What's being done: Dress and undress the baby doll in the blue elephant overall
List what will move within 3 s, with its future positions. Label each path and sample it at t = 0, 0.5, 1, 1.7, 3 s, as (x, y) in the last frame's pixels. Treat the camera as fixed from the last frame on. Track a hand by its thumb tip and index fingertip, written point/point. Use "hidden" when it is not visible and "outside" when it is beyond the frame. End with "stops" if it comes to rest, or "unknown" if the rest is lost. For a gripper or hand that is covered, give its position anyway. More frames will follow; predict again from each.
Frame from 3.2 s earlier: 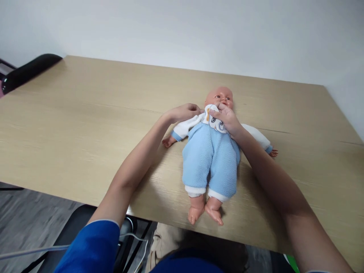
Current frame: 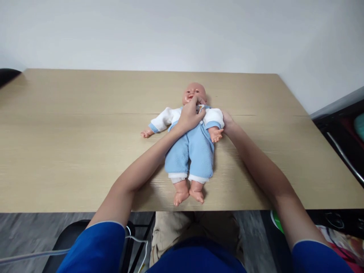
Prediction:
left hand: (203, 109)/(204, 105) (206, 111)/(206, 108) (202, 109)/(206, 99) (216, 119)/(214, 118) (219, 126)/(223, 115)

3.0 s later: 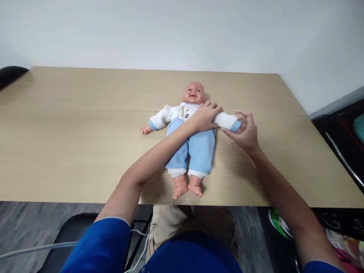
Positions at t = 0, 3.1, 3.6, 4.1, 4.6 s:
baby doll: (193, 127) hidden (161, 110) (177, 115) (192, 123)
blue elephant overall: (192, 143) (155, 128) (159, 126) (176, 132) (191, 140)
right hand: (222, 129)/(235, 112) (183, 126)/(183, 126) (191, 131)/(197, 132) (209, 139)/(223, 144) (213, 130)/(218, 134)

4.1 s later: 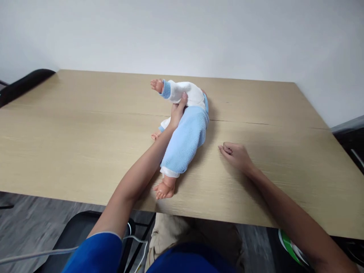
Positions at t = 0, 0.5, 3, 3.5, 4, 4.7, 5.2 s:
baby doll: (188, 121) (202, 130) outside outside outside (188, 266) outside
blue elephant overall: (186, 138) (200, 147) (226, 260) (225, 255) (214, 266) (220, 260) (225, 261)
left hand: (191, 90)/(198, 93) (214, 104)/(213, 101) (147, 235)/(159, 224) outside/(189, 269) outside (172, 249)/(163, 252) (173, 263)/(164, 262)
right hand: (219, 148)/(233, 154) (224, 139)/(229, 143) outside outside outside/(215, 263) (178, 228)/(179, 223) (201, 219)/(202, 217)

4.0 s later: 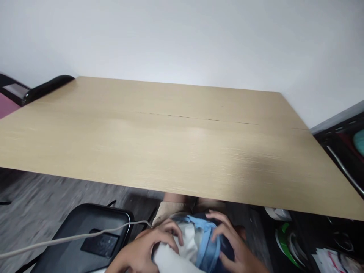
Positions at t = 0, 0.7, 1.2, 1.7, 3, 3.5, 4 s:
blue elephant overall: (209, 243) (215, 245) (220, 247) hidden (236, 252) (222, 226) (211, 204)
left hand: outside/(174, 259) (170, 232)/(162, 236) (172, 241)/(163, 241) (170, 243)/(161, 242) (165, 237)/(158, 238) unknown
right hand: (215, 256)/(210, 243) (176, 217)/(177, 211) (198, 210)/(199, 208) unknown

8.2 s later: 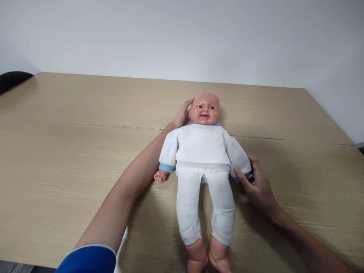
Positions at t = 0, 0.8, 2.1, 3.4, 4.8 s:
left hand: (192, 95)/(206, 100) (195, 97)/(207, 101) (198, 94)/(212, 106) (195, 96)/(194, 99) outside/(209, 251)
right hand: (233, 166)/(238, 155) (234, 167)/(238, 156) (234, 167)/(238, 156) (233, 162)/(237, 151) (249, 246)/(242, 232)

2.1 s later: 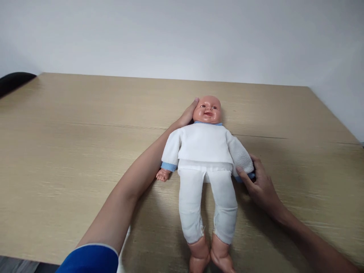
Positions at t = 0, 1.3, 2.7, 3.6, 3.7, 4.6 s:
blue elephant overall: hidden hidden (232, 269) outside hidden (252, 235)
left hand: (199, 93)/(213, 106) (196, 95)/(196, 98) outside/(211, 251) outside unknown
right hand: (236, 166)/(240, 155) (235, 161)/(239, 150) (252, 246)/(245, 232) unknown

